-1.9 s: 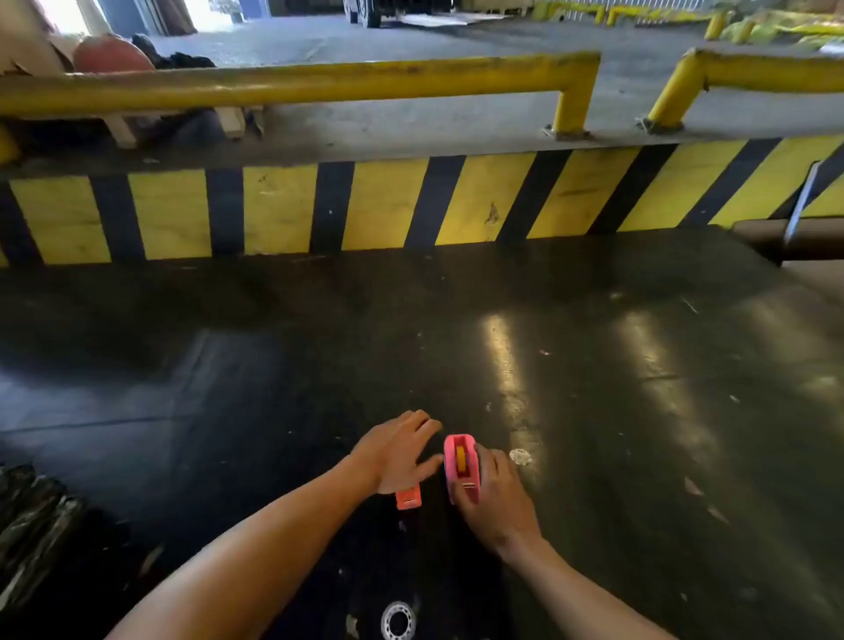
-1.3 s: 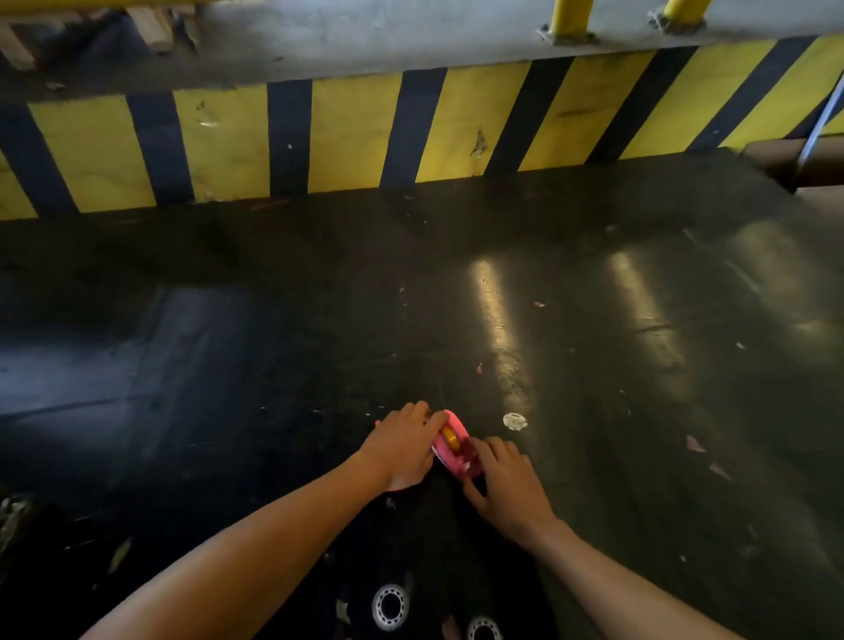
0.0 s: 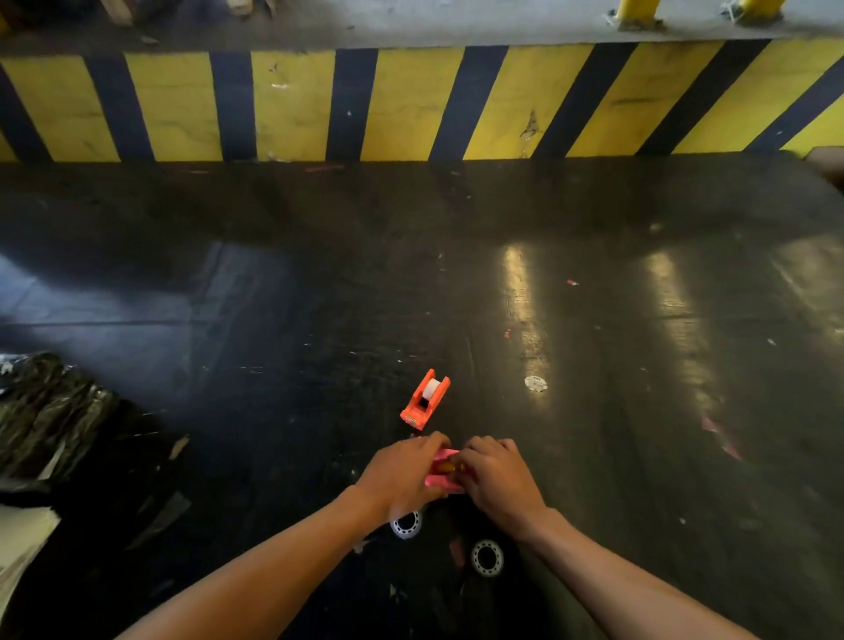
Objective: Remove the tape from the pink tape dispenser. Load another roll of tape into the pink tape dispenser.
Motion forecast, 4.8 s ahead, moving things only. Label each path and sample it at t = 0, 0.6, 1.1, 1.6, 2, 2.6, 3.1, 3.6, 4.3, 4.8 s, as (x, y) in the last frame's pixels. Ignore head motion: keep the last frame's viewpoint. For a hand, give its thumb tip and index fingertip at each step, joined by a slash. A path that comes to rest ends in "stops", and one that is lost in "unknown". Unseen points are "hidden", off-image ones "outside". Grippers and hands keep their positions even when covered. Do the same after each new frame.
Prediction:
pink tape dispenser: (446, 471) (449, 474) (460, 480) (459, 504) (459, 504) (459, 504) (459, 504) (459, 504) (459, 504) (463, 485)
yellow tape roll: (446, 467) (451, 464) (469, 449) (481, 507) (523, 514) (538, 534) stops
clear tape roll: (487, 557) (487, 557) (487, 557) (487, 557) (487, 557) (478, 549) (434, 477) (449, 462) (452, 443) (471, 446)
small clear plastic tape spindle: hidden hidden (465, 455) (454, 490) (444, 523) (413, 520) (423, 475) (442, 466) (451, 449) (470, 450)
left hand: (452, 489)/(448, 441) (459, 486)/(455, 439) (452, 488)/(453, 429) (473, 536)/(480, 511) (450, 535)/(444, 518) (416, 529)/(406, 506) (421, 487)/(418, 461) (437, 470)/(435, 441) (443, 449)/(433, 430) (445, 465)/(446, 432)
right hand: (451, 467)/(449, 457) (454, 477)/(459, 461) (465, 452)/(470, 445) (479, 515)/(478, 514) (520, 529)/(526, 524) (450, 548)/(476, 523) (440, 489)/(432, 457) (458, 473)/(445, 438) (450, 462)/(449, 434) (477, 453)/(479, 447)

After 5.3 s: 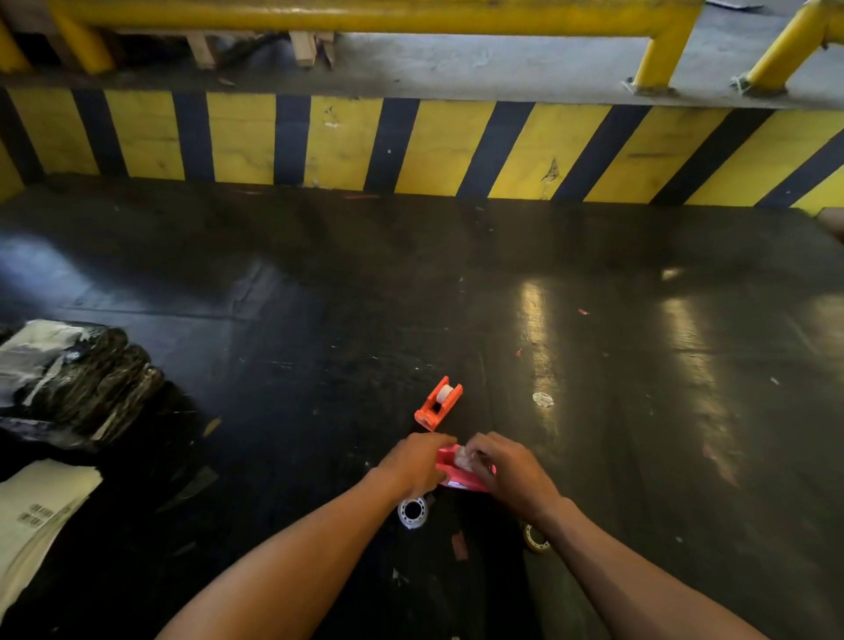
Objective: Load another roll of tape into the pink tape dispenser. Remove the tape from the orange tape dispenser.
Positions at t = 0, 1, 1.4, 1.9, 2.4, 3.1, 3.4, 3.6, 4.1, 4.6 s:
pink tape dispenser: (460, 470) (459, 473) (464, 471) (465, 471) (465, 471) (510, 411) (516, 400) stops
orange tape dispenser body: (438, 404) (438, 404) (438, 404) (438, 404) (438, 404) (438, 404) (443, 397) (445, 402) (447, 424) (452, 458)
orange dispenser side half: (431, 399) (431, 399) (431, 399) (431, 399) (431, 399) (431, 399) (438, 389) (437, 397) (439, 419) (441, 456)
clear tape roll: (466, 459) (461, 461) (459, 462) (462, 463) (459, 461) (517, 405) (520, 394) stops
white tape roll: (444, 393) (444, 393) (444, 393) (444, 393) (444, 393) (444, 393) (447, 393) (448, 394) (446, 412) (452, 442)
left hand: (445, 473)/(452, 435) (455, 461)/(457, 449) (452, 459)/(456, 449) (452, 462)/(457, 451) (450, 460)/(453, 449) (421, 430)/(417, 388) (438, 427)/(431, 393) (434, 431)/(438, 402) (438, 422)/(436, 421) (442, 450)/(439, 443)
right hand: (465, 461)/(464, 462) (459, 460)/(454, 470) (490, 466)/(482, 462) (501, 478)/(497, 472) (498, 488)/(492, 470) (504, 434)/(527, 402) (491, 409)/(537, 380) (477, 392)/(503, 366) (453, 424)/(452, 420) (456, 452)/(458, 443)

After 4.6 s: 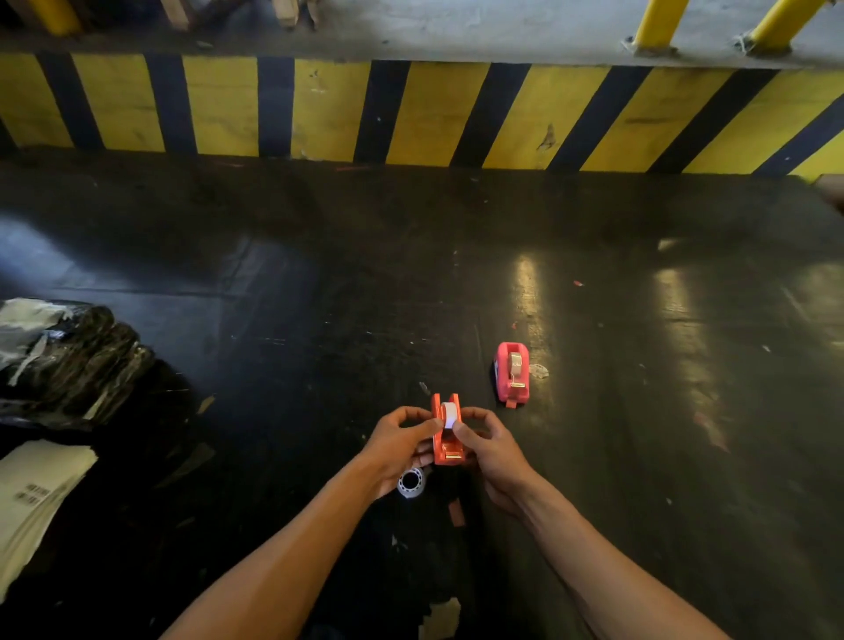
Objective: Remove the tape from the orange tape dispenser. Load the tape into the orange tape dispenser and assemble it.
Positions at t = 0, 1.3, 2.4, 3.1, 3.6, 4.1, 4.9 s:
orange tape dispenser body: (448, 430) (474, 467) (456, 473) (459, 450) (456, 453) (470, 459) (463, 455)
orange dispenser side half: (438, 428) (355, 440) (355, 440) (355, 440) (355, 440) (365, 423) (439, 452)
clear tape roll: (410, 482) (410, 482) (429, 451) (444, 435) (452, 434) (469, 438) (464, 436)
white tape roll: (448, 414) (379, 486) hidden (365, 515) stops
left hand: (439, 423)/(436, 416) (391, 493)/(390, 474) (440, 450)/(425, 440) (440, 425)/(436, 413) (448, 433)/(451, 417) (376, 432)/(363, 404) (449, 444)/(444, 417)
right hand: (452, 424)/(455, 416) (471, 465)/(475, 446) (452, 472)/(460, 452) (454, 447)/(465, 426) (457, 449)/(457, 428) (481, 451)/(475, 435) (471, 446)/(468, 431)

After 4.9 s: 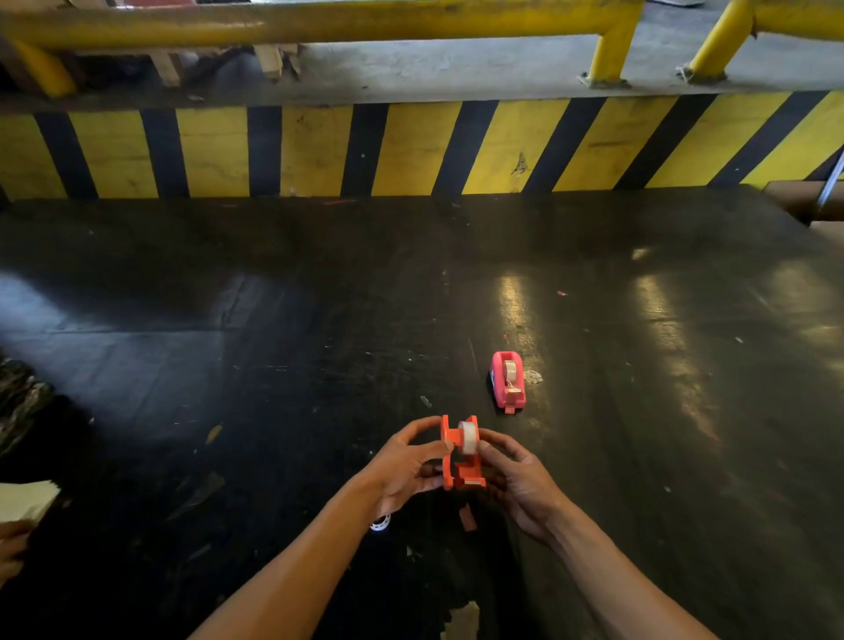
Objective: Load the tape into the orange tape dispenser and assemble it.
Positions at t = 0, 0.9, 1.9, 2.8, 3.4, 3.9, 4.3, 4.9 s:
orange tape dispenser body: (470, 455) (456, 460) (453, 486) (450, 486) stops
orange dispenser side half: (447, 451) (444, 458) (450, 495) (451, 494) hidden hidden hidden (443, 495)
clear tape roll: (468, 438) (458, 443) (439, 482) stops
left hand: (455, 446)/(448, 422) (453, 457)/(443, 429) (447, 496)/(449, 466) (441, 495)/(441, 458) (445, 492)/(444, 462) (445, 490)/(444, 465) (444, 492)/(445, 466) (443, 495)/(440, 459)
right hand: (476, 446)/(472, 434) (464, 450)/(461, 439) (468, 482)/(463, 469) (481, 469)/(478, 472) (444, 482)/(449, 472) (437, 473)/(435, 472) (446, 472)/(438, 475) (454, 475)/(445, 479)

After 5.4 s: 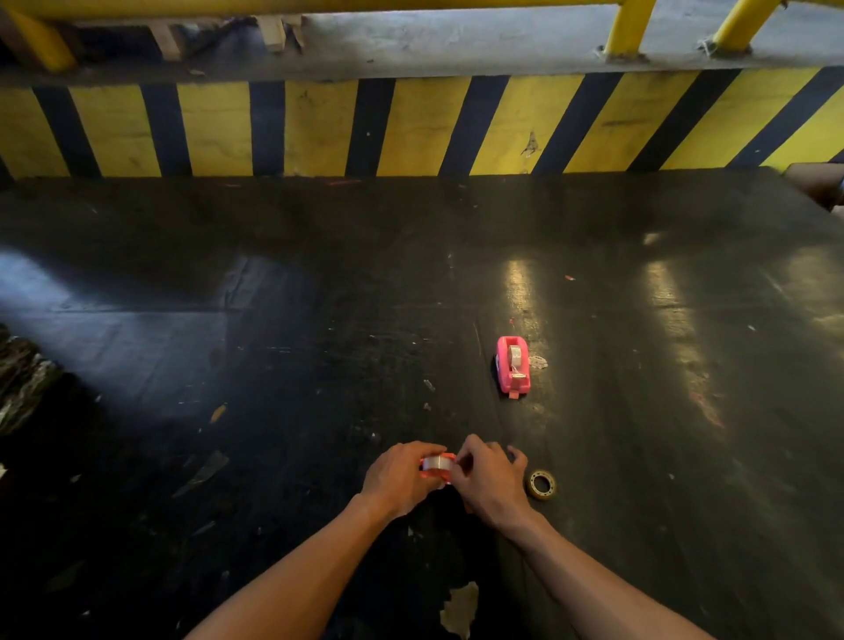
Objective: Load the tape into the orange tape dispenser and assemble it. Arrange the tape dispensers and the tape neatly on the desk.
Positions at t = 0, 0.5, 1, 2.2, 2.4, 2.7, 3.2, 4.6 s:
orange tape dispenser body: (444, 467) (448, 482) (451, 484) (453, 490) (449, 482) (450, 482) (450, 483) (464, 358)
orange dispenser side half: (444, 483) (443, 487) (449, 490) (450, 498) (447, 491) (447, 490) (446, 491) (457, 358)
clear tape roll: (437, 463) (438, 467) (436, 464) (443, 479) (437, 474) (438, 474) (438, 476) (466, 350)
left hand: (448, 478)/(446, 443) (448, 476)/(454, 452) (451, 470)/(453, 464) (434, 498)/(439, 464) (430, 491)/(433, 455) (430, 491)/(433, 454) (429, 491)/(431, 453) (411, 497)/(377, 440)
right hand: (444, 461)/(453, 464) (452, 469)/(457, 467) (460, 466)/(455, 466) (478, 472)/(472, 468) (497, 474)/(489, 471) (496, 479)/(488, 474) (482, 483)/(478, 481) (449, 374)/(478, 342)

